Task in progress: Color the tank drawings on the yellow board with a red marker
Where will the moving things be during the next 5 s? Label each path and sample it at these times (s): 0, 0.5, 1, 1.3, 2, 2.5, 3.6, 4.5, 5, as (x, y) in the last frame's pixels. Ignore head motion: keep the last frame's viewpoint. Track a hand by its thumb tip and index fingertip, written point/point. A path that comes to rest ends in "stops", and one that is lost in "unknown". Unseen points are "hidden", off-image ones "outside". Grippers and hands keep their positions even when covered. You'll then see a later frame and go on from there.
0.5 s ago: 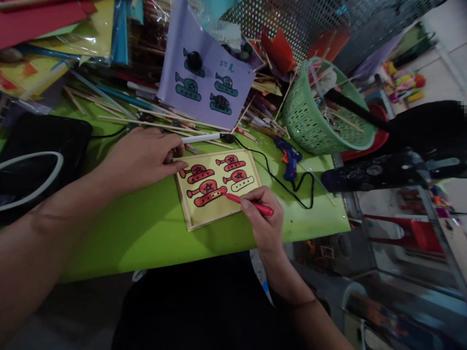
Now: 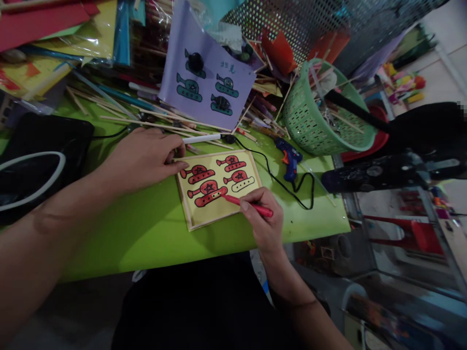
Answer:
right hand: (241, 201)/(242, 205) (238, 203)/(239, 206) (241, 200)/(241, 204) (239, 200)/(239, 203) (240, 200)/(241, 204) (239, 203)/(240, 206) (233, 203)/(235, 206) stops

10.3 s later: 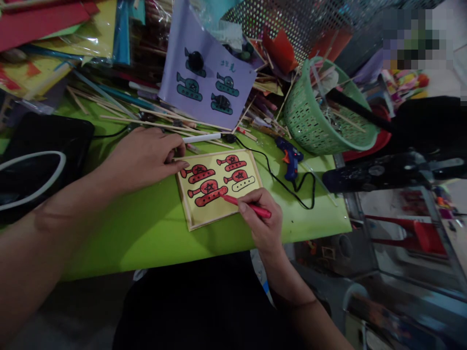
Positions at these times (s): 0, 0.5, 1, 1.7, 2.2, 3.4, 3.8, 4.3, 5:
red marker: (247, 206) (250, 206) (266, 201) (288, 196) (306, 200) (289, 190) (285, 191) (296, 199) (275, 188)
yellow framed board with tank drawings: (219, 188) (219, 188) (219, 188) (226, 183) (239, 194) (230, 194) (221, 188) (214, 202) (210, 203)
left hand: (183, 162)/(177, 157) (184, 164)/(176, 157) (179, 159)/(171, 159) (184, 150)/(176, 150) (191, 145)/(180, 137) (194, 151)/(208, 166) (190, 149)/(186, 139) (173, 179)/(171, 168) (182, 233)/(172, 190)
right hand: (239, 202)/(239, 206) (241, 202)/(242, 206) (262, 197)/(260, 198) (289, 192)/(285, 194) (311, 195)/(297, 187) (274, 193)/(282, 182) (269, 194)/(276, 180) (292, 198)/(288, 189) (283, 185)/(265, 178)

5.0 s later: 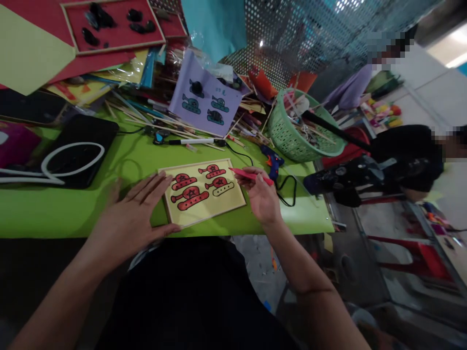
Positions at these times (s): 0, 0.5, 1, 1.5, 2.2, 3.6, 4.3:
red marker: (252, 176) (249, 164) (233, 177) (235, 178) (234, 179) (234, 178) (232, 182)
yellow framed board with tank drawings: (201, 192) (195, 179) stops
left hand: (175, 214)/(171, 177) (181, 221)/(188, 188) (221, 223)/(229, 204) (222, 221)/(229, 203) stops
right hand: (256, 171)/(245, 170) (244, 158)/(242, 164) (226, 178)/(227, 178) (226, 178)/(227, 179) (225, 180)/(226, 180) (226, 179)/(228, 179) (223, 184)/(225, 184)

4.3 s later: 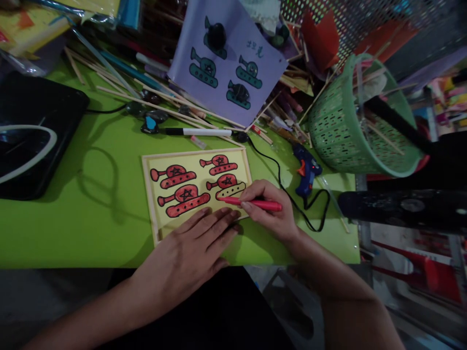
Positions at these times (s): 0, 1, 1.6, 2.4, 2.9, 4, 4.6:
right hand: (237, 206)/(240, 204) (238, 203)/(240, 202) (241, 198)/(243, 196) (242, 198)/(244, 197) (239, 202)/(241, 201) (240, 203)/(243, 204) (242, 198)/(244, 197)

